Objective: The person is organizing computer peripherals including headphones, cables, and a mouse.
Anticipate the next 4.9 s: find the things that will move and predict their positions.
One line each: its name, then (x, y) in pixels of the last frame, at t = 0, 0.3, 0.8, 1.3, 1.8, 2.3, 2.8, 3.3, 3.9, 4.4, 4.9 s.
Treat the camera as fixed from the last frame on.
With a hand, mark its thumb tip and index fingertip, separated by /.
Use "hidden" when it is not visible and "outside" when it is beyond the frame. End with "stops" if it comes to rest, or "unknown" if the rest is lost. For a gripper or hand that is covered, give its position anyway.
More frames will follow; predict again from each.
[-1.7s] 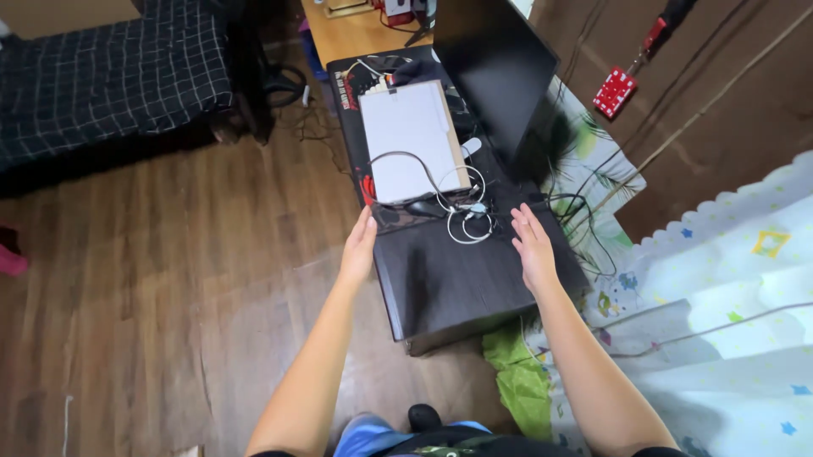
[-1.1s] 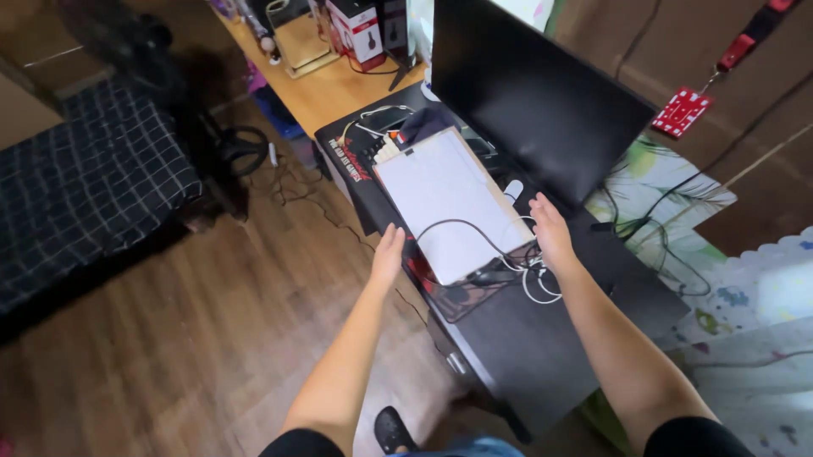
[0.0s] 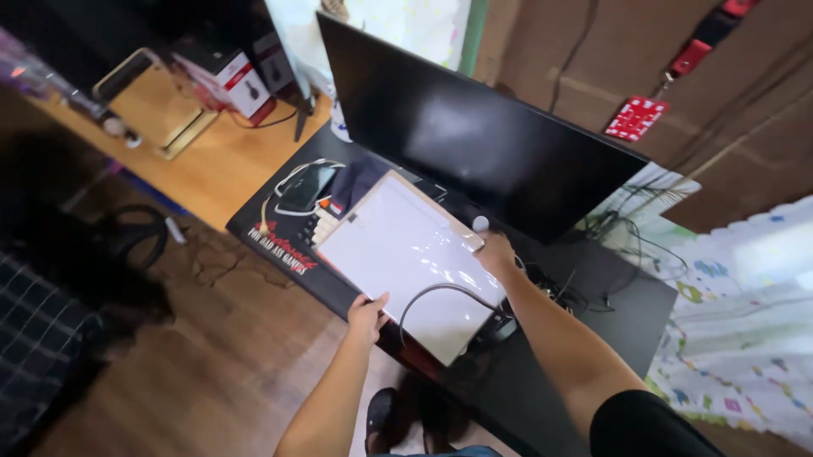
plastic-covered folder with white paper: (415, 265) (397, 223) (406, 136) (686, 369) outside hidden hidden hidden hidden hidden hidden
left hand: (386, 295)/(378, 296) (371, 275)/(364, 270) (355, 201)/(352, 192) (567, 316)/(588, 296) outside unknown
right hand: (472, 252)/(478, 235) (467, 230)/(474, 210) (504, 207)/(517, 191) outside outside unknown

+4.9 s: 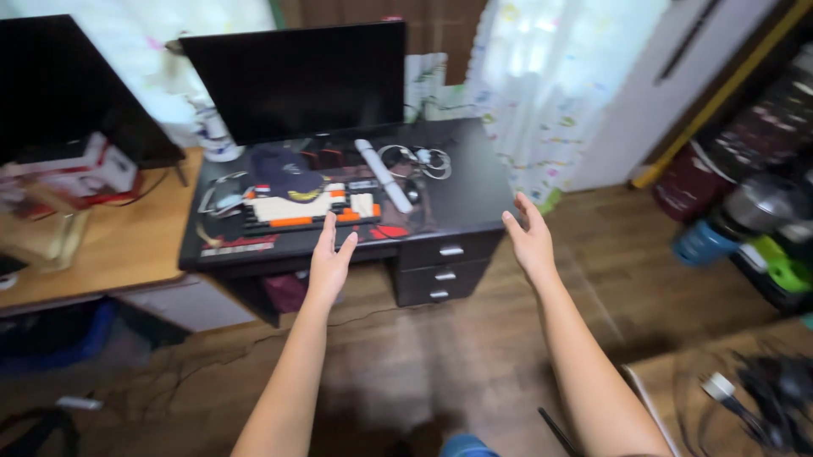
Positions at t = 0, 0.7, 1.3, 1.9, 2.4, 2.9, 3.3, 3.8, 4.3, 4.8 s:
long white light bar: (384, 175) (384, 175) (371, 173) (376, 157) (362, 151) (339, 147) (302, 180) (159, 224) (104, 236) (97, 236)
left hand: (355, 237)/(332, 215) (292, 178)/(272, 170) (330, 175)/(321, 168) (360, 176)/(364, 176) (375, 163)/(382, 166) (333, 146)/(341, 154) (275, 187)/(283, 188) (114, 260)/(115, 259) (86, 273)/(84, 273) (86, 274)/(82, 277)
right hand: (506, 216)/(520, 195) (410, 150)/(415, 138) (373, 179)/(376, 173) (372, 164)/(387, 153) (367, 160)/(371, 132) (376, 138)/(377, 137) (334, 141)/(333, 144) (193, 175)/(191, 172) (105, 216)/(105, 195) (108, 227)/(98, 214)

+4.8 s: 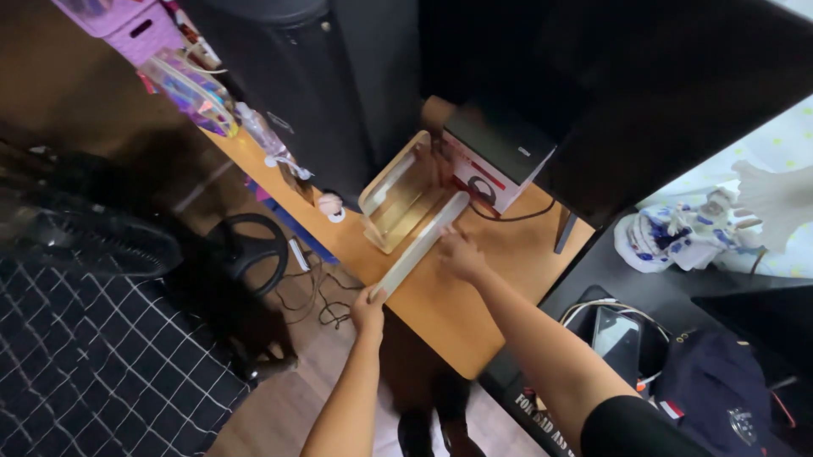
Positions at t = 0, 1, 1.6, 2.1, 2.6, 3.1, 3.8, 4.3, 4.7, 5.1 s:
long white light bar: (420, 246) (435, 265) stops
black smartphone: (616, 345) (616, 345) (599, 335) (717, 440) outside outside hidden hidden hidden hidden
left hand: (384, 290)/(379, 286) (544, 336)/(527, 306) (609, 371)/(572, 325) outside/(672, 395) outside outside unknown
right hand: (440, 260)/(442, 231) (647, 391)/(680, 367) outside outside outside outside unknown

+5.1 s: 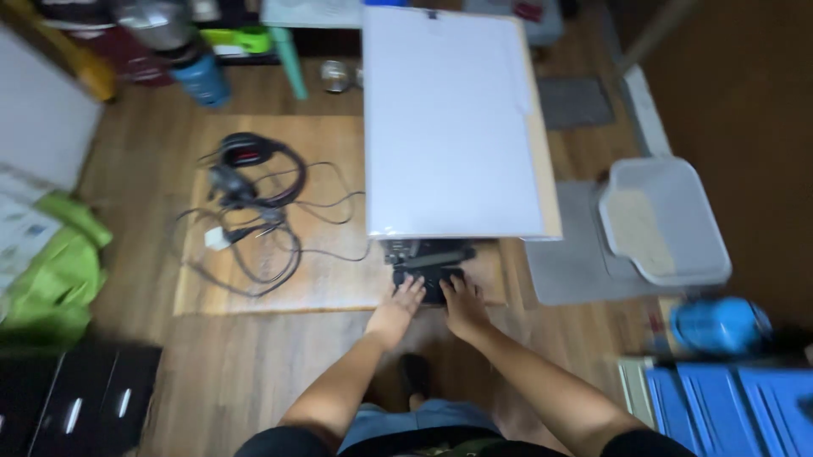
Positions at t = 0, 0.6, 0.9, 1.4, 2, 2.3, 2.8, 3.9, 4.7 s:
black smartphone: (432, 284) (415, 270) hidden hidden hidden hidden hidden hidden hidden
left hand: (407, 317)/(421, 289) (202, 401)/(128, 389) outside outside outside outside outside outside outside
right hand: (446, 310)/(442, 282) (253, 325)/(229, 298) (107, 431)/(59, 412) outside outside outside outside outside outside

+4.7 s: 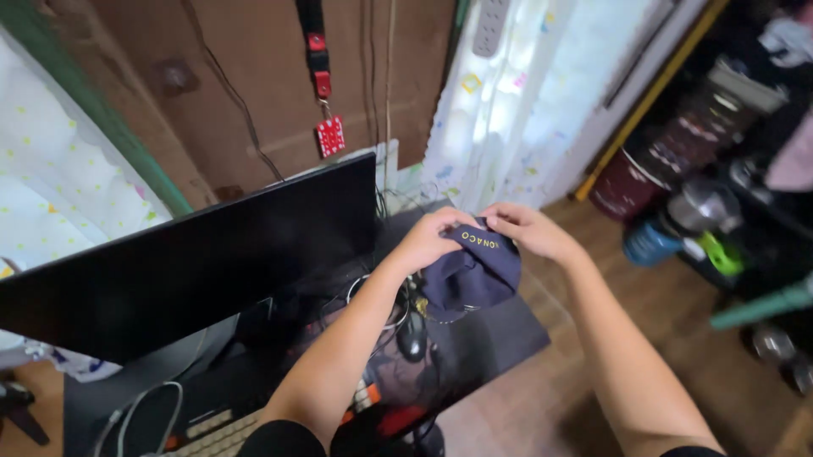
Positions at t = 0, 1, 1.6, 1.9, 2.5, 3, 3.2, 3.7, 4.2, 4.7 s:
navy cap with gold embroidery: (469, 270) (303, 123) (283, 121) (278, 129) (282, 127) (279, 132) (286, 173) stops
black wired mouse: (412, 333) (412, 333) (412, 333) (412, 333) (412, 333) (412, 333) (412, 333) (412, 333) (412, 333) (429, 336)
left hand: (461, 245)/(472, 223) (277, 85)/(264, 64) (239, 73)/(236, 69) (237, 75)/(236, 77) (242, 85)/(239, 88) (234, 118)/(239, 109) (227, 167)/(220, 139) (266, 344)/(248, 321) (379, 415)/(350, 378) (378, 421)/(343, 382)
right hand: (491, 216)/(478, 218) (280, 79)/(278, 71) (250, 68)/(243, 51) (246, 62)/(243, 60) (251, 68)/(244, 59) (271, 102)/(257, 80) (315, 123)/(306, 99) (400, 265)/(396, 253) (404, 339)/(392, 330) (423, 353)/(436, 326)

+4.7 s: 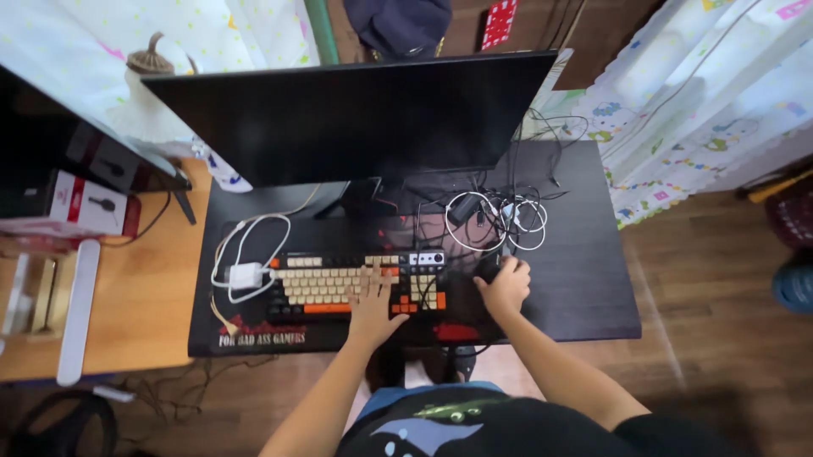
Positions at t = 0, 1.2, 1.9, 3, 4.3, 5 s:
black wired mouse: (492, 267) (418, 354) (406, 289) (462, 249) (498, 250) (479, 275)
left hand: (407, 318)/(387, 270) (476, 301)/(481, 318) (443, 232)/(455, 232) (492, 168)/(509, 185) (521, 171)/(541, 187) (509, 215)/(522, 203)
right hand: (475, 278)/(500, 257) (500, 312)/(506, 280) (527, 195)/(516, 204) (530, 228)/(525, 225) (506, 233)/(506, 220) (559, 153)/(539, 166)

